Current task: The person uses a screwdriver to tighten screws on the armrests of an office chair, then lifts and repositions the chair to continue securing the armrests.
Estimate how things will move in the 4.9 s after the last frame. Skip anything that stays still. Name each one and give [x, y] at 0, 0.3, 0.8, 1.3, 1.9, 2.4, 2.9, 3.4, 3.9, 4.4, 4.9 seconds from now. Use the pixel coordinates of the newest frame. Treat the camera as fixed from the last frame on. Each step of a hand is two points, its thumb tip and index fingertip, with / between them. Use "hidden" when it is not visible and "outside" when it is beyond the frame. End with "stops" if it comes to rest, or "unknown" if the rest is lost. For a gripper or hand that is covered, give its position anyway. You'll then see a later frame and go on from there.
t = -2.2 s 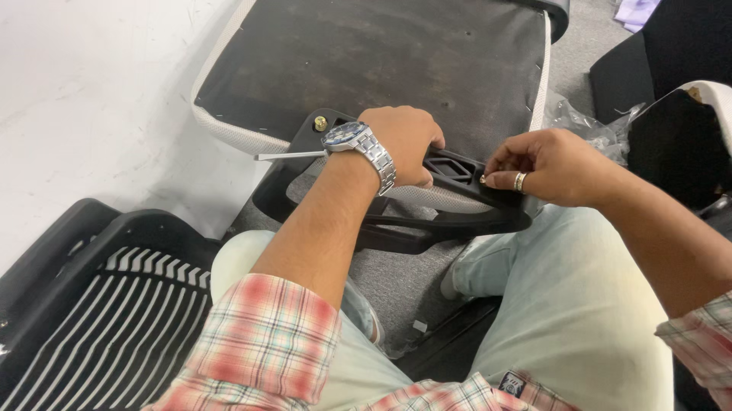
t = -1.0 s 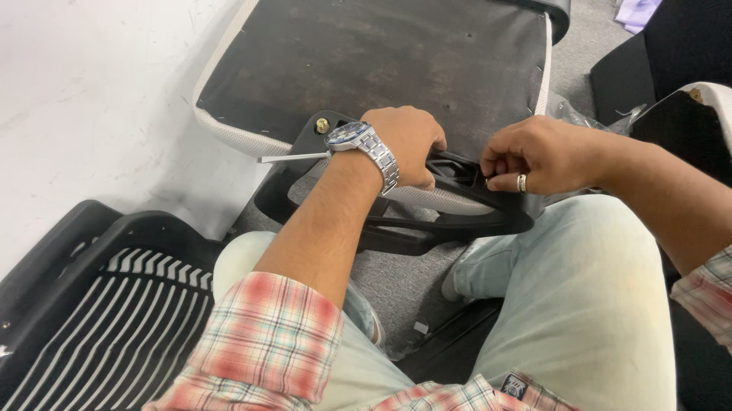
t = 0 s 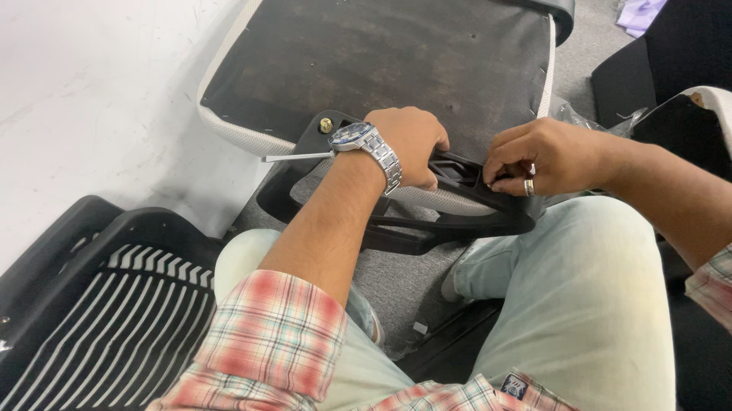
black-handled screwdriver: [305, 156] [306, 155] [306, 158] [316, 181] [550, 114] [591, 82] [589, 97] [587, 94] [584, 94] [584, 98] [577, 99]
left hand: [433, 191]/[441, 149] [434, 190]/[441, 149] [433, 191]/[441, 149] [472, 159]/[464, 126] [630, 33]/[597, 31] [494, 192]/[493, 147] [503, 167]/[500, 163] [503, 164]/[500, 161] [490, 175]/[485, 176] [483, 171]/[484, 177] [493, 174]/[490, 177]
right hand: [496, 194]/[485, 182] [496, 190]/[483, 180] [500, 191]/[493, 184] [513, 155]/[504, 149] [551, 125]/[562, 56] [600, 87]/outside [612, 111]/[633, 35] [606, 106]/[628, 31] [602, 103]/[625, 31] [599, 109]/[629, 28] [572, 108]/[623, 44]

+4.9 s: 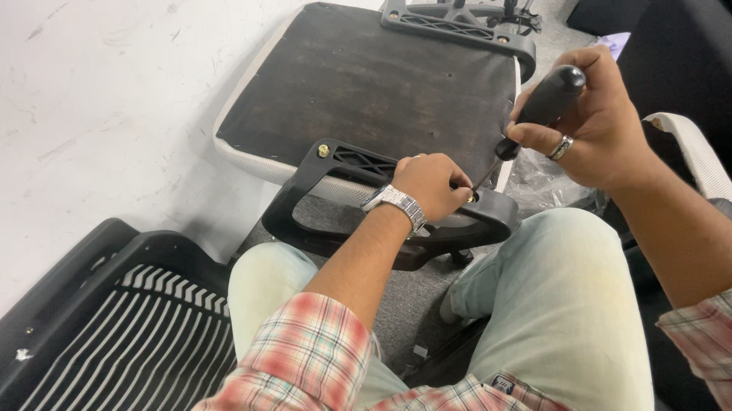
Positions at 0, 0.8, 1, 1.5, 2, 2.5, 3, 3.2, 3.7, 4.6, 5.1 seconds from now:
black-handled screwdriver: [526, 126] [528, 127] [527, 124] [524, 133] [512, 133] [514, 129] [517, 131] [514, 130] [515, 132] [506, 118] [376, 61]
brass screw: [471, 199] [467, 198] [470, 198] [470, 198] [471, 199] [471, 198] [472, 198] [471, 200] [472, 200] [463, 218] [463, 218]
left hand: [470, 195]/[468, 197] [486, 187]/[476, 183] [487, 187]/[478, 185] [485, 190]/[473, 188] [480, 191]/[470, 193] [481, 191]/[471, 193] [480, 193]/[470, 194] [479, 194]/[467, 197] [479, 195]/[467, 196] [475, 189]/[468, 184] [348, 143]/[350, 128]
right hand: [523, 134]/[555, 80] [532, 106]/[545, 76] [570, 105]/[552, 57] [522, 103]/[521, 84] [519, 113]/[539, 81] [553, 106]/[531, 76] [529, 117]/[527, 71] [547, 121]/[531, 69] [538, 118]/[525, 80] [517, 107]/[518, 52] [397, 27]/outside

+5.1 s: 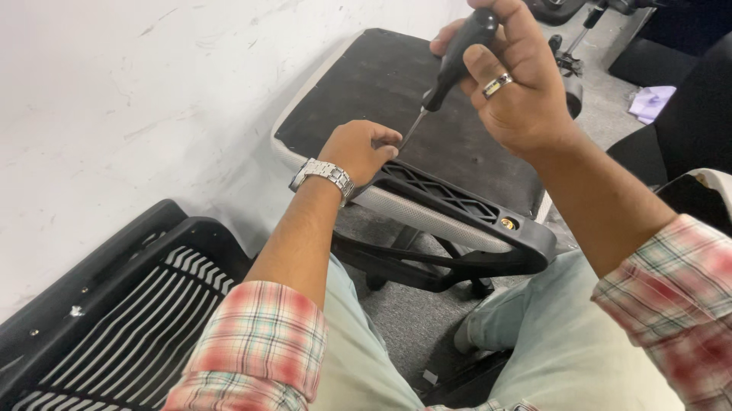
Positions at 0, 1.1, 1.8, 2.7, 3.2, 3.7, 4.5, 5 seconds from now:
black-handled screwdriver: [446, 78] [393, 92] [395, 95] [391, 96] [392, 103] [389, 103] [386, 95] [392, 108]
left hand: [400, 151]/[402, 138] [397, 148]/[388, 152] [395, 148]/[391, 152] [394, 150]/[389, 157] [391, 152]/[390, 154] [392, 152]/[390, 155] [392, 155]/[390, 159] [391, 156]/[388, 161]
right hand: [472, 50]/[468, 12] [406, 63]/[389, 35] [378, 65]/[383, 33] [406, 70]/[378, 19] [374, 87]/[379, 50] [373, 85]/[376, 48] [392, 72]/[375, 28] [384, 91]/[397, 49]

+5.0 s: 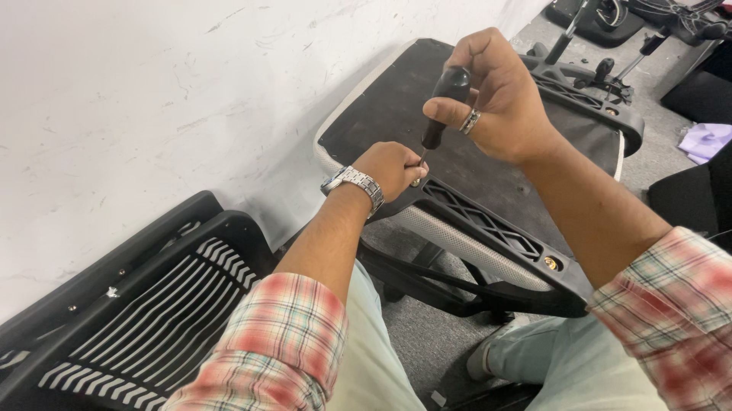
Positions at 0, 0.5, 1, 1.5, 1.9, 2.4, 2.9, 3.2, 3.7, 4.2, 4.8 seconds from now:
black-handled screwdriver: [437, 126] [439, 120] [436, 118] [437, 116] [432, 123] [434, 126] [425, 123] [429, 123] [412, 120] [419, 128] [419, 130]
right hand: [431, 108]/[449, 68] [434, 104]/[441, 66] [447, 100]/[437, 64] [446, 94]/[433, 50] [420, 100]/[439, 67] [430, 109]/[443, 72] [435, 108]/[420, 77] [421, 103]/[436, 68] [432, 116]/[406, 74] [401, 112]/[412, 76] [404, 117]/[422, 85]

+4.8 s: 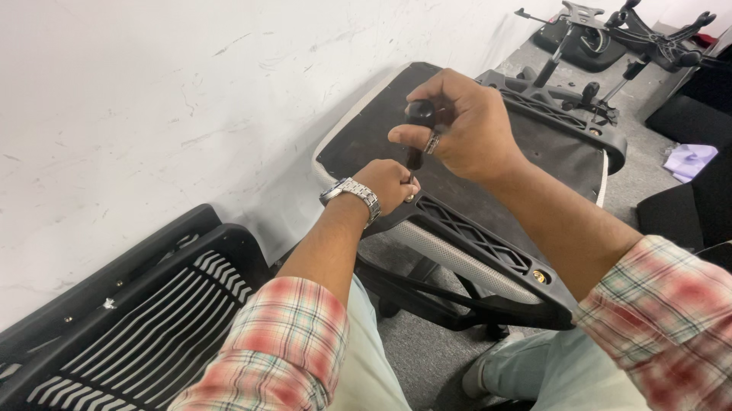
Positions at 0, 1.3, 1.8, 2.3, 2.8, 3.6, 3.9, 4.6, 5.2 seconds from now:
black-handled screwdriver: [416, 148] [431, 137] [428, 137] [424, 145] [430, 145] [426, 142] [431, 146] [422, 145] [428, 144]
right hand: [402, 136]/[419, 106] [433, 121]/[425, 85] [438, 122]/[419, 81] [419, 129]/[415, 98] [414, 123]/[420, 91] [429, 130]/[414, 90] [421, 137]/[434, 118] [417, 131]/[410, 99] [429, 127]/[414, 101]

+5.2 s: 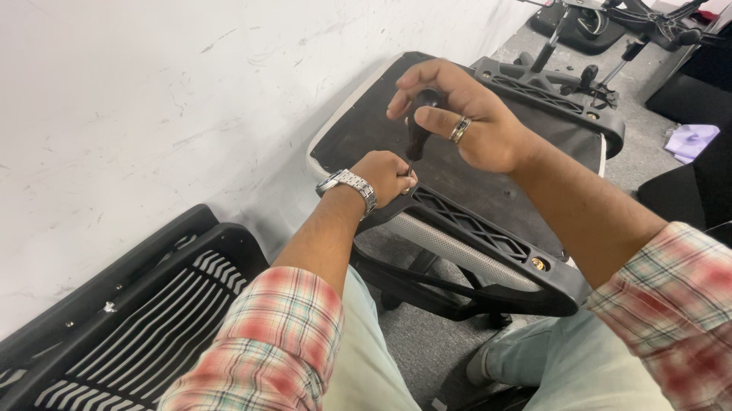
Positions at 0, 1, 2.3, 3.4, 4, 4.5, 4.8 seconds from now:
right hand: [418, 114]/[402, 89] [421, 122]/[407, 90] [420, 122]/[404, 92] [422, 125]/[405, 89] [426, 130]/[407, 94] [426, 126]/[412, 82] [410, 114]/[426, 83]

